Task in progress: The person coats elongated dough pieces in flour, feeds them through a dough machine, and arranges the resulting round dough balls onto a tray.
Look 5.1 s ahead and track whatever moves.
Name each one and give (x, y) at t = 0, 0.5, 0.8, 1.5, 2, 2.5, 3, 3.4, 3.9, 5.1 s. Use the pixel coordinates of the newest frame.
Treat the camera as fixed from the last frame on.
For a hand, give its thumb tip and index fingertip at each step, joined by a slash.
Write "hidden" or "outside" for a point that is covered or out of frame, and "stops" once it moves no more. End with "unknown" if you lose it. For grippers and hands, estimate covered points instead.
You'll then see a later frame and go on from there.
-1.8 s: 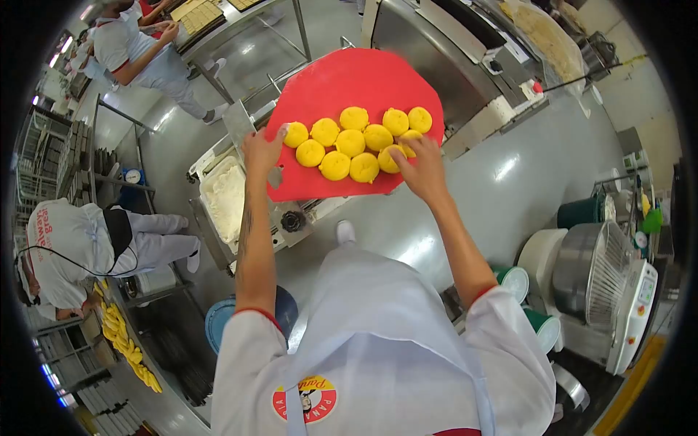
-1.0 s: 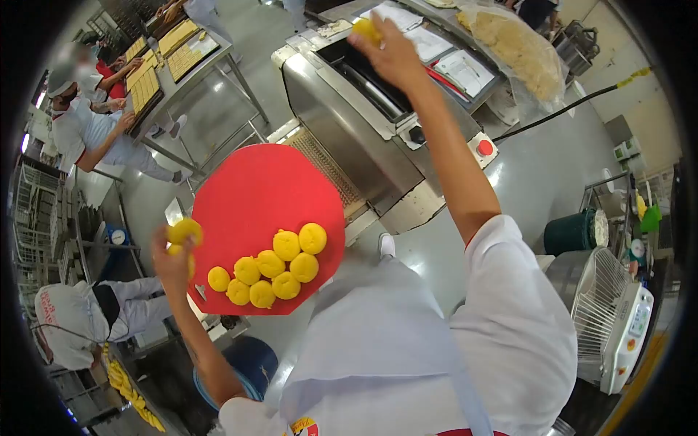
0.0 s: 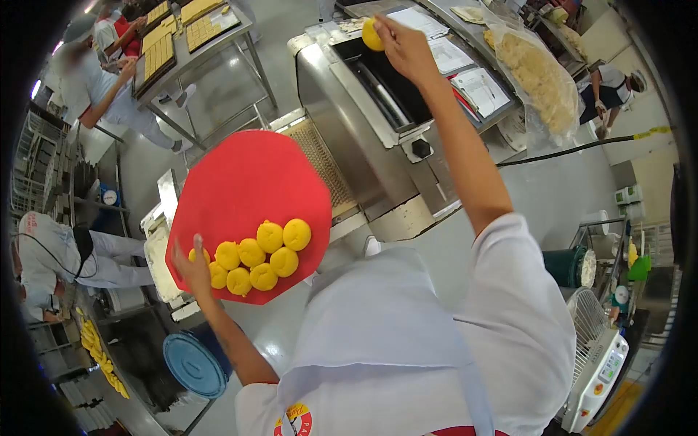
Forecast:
yellow dough ball: (200, 257) (173, 273) (196, 258) (296, 200) (330, 156) hidden hidden hidden hidden hidden
yellow dough ball: (228, 255) (228, 255) (224, 232) (374, 57) hidden hidden hidden hidden hidden hidden
yellow dough ball: (217, 275) (217, 275) (217, 270) (309, 130) (406, 97) hidden hidden hidden hidden hidden
yellow dough ball: (239, 281) (239, 281) (239, 281) (239, 281) (239, 281) (244, 268) (223, 265) (223, 263) (325, 183) hidden
yellow dough ball: (269, 237) (269, 237) (269, 237) (269, 237) (269, 237) (269, 237) (266, 225) (468, 21) (390, 61) hidden
yellow dough ball: (251, 253) (251, 253) (251, 253) (251, 253) (251, 253) (251, 253) (251, 253) (225, 238) (350, 107) hidden
left hand: (206, 235)/(184, 230) (162, 282)/(153, 268) (215, 281)/(199, 262) (305, 160)/(282, 120) (316, 133)/(329, 124) (249, 260)/(234, 248) (229, 256)/(216, 246) (220, 238)/(218, 230) (309, 134)/(320, 132) (275, 255)/(262, 248)
right hand: (382, 28)/(381, 19) (226, 252)/(223, 228) (218, 221)/(218, 209) (328, 113)/(327, 86) (377, 119)/(380, 92) (338, 77)/(346, 69) (263, 214)/(261, 205) (454, 6)/outside (350, 108)/(348, 80) (294, 248)/(290, 222)

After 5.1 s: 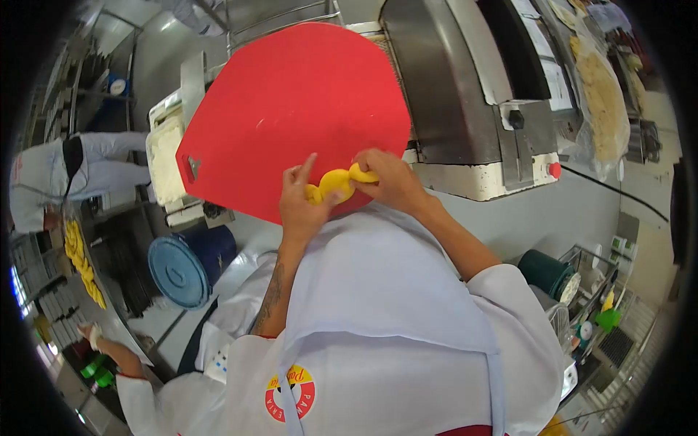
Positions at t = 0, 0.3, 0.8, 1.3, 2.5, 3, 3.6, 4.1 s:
yellow dough ball: (364, 172) (573, 82) (553, 44) hidden hidden hidden hidden hidden
yellow dough ball: (337, 185) (324, 196) (484, 106) (555, 87) hidden hidden hidden hidden
yellow dough ball: (313, 194) (308, 221) (467, 150) (466, 114) hidden hidden hidden hidden
left hand: (331, 186)/(314, 173) (336, 195)/(318, 183) (489, 115)/(467, 68) (480, 76)/(465, 56) (152, 223)/(151, 211) (138, 241)/(139, 237) (167, 186)/(166, 185) (150, 183)/(153, 178)
right hand: (356, 184)/(359, 151) (584, 88)/(576, 72) (510, 96)/(501, 74) (545, 91)/(553, 70) unknown

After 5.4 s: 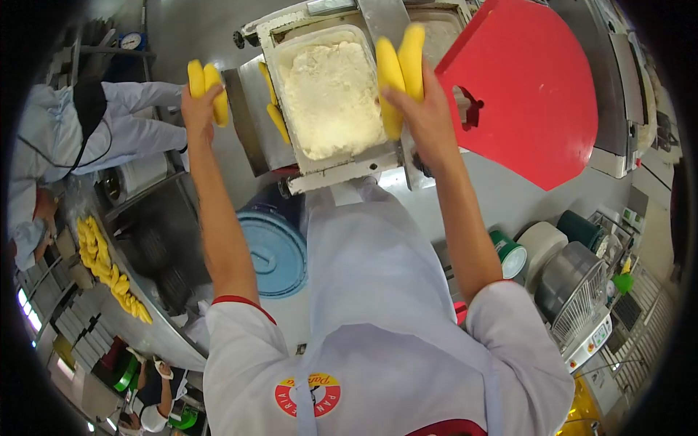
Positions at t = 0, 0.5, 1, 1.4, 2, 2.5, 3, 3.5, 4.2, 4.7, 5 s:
bunch of elongated yellow dough pieces: (207, 90) (318, 99) (312, 96) (170, 196) (96, 314) hidden hidden hidden hidden hidden hidden
bunch of elongated yellow dough pieces: (400, 74) (362, 98) (342, 91) (324, 102) (71, 281) hidden hidden hidden hidden hidden hidden
bunch of elongated yellow dough pieces: (278, 122) (278, 122) (278, 122) (278, 122) (278, 122) (278, 122) (261, 113) (231, 192) (200, 215) (262, 152) (253, 38)
bunch of elongated yellow dough pieces: (268, 83) (268, 83) (268, 83) (268, 83) (268, 83) (268, 83) (268, 83) (249, 82) (188, 135) (415, 67) outside
left hand: (222, 86)/(203, 76) (308, 116)/(299, 90) (329, 127)/(325, 120) (162, 207)/(172, 186) (96, 314)/(97, 314) (186, 237)/(185, 230) (277, 112)/(251, 119) (225, 191)/(228, 181) (191, 222)/(199, 200) (265, 156)/(253, 136) (250, 80)/(236, 52)
right hand: (388, 90)/(404, 57) (363, 97)/(353, 72) (349, 124)/(344, 116) (315, 96)/(310, 79) (68, 291)/(60, 277) (185, 196)/(192, 190) (285, 181)/(283, 173) (241, 106)/(247, 75) (190, 137)/(177, 139) (429, 107)/(439, 68) (368, 37)/outside

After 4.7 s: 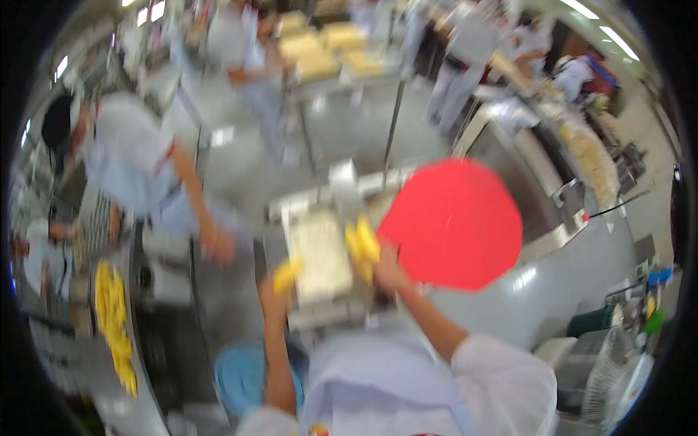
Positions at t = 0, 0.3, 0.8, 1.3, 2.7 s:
bunch of elongated yellow dough pieces: (287, 274) (294, 221) (281, 239) (313, 285) (268, 337)
bunch of elongated yellow dough pieces: (362, 242) (333, 203) (327, 234) (329, 273) (323, 276)
left hand: (287, 278)/(283, 268) (289, 239)/(286, 225) (287, 259)/(284, 248) (317, 291)/(315, 286) (270, 341)/(268, 336)
right hand: (359, 256)/(371, 241) (338, 228)/(340, 210) (329, 256)/(323, 240) (328, 278)/(328, 266) (338, 268)/(328, 270)

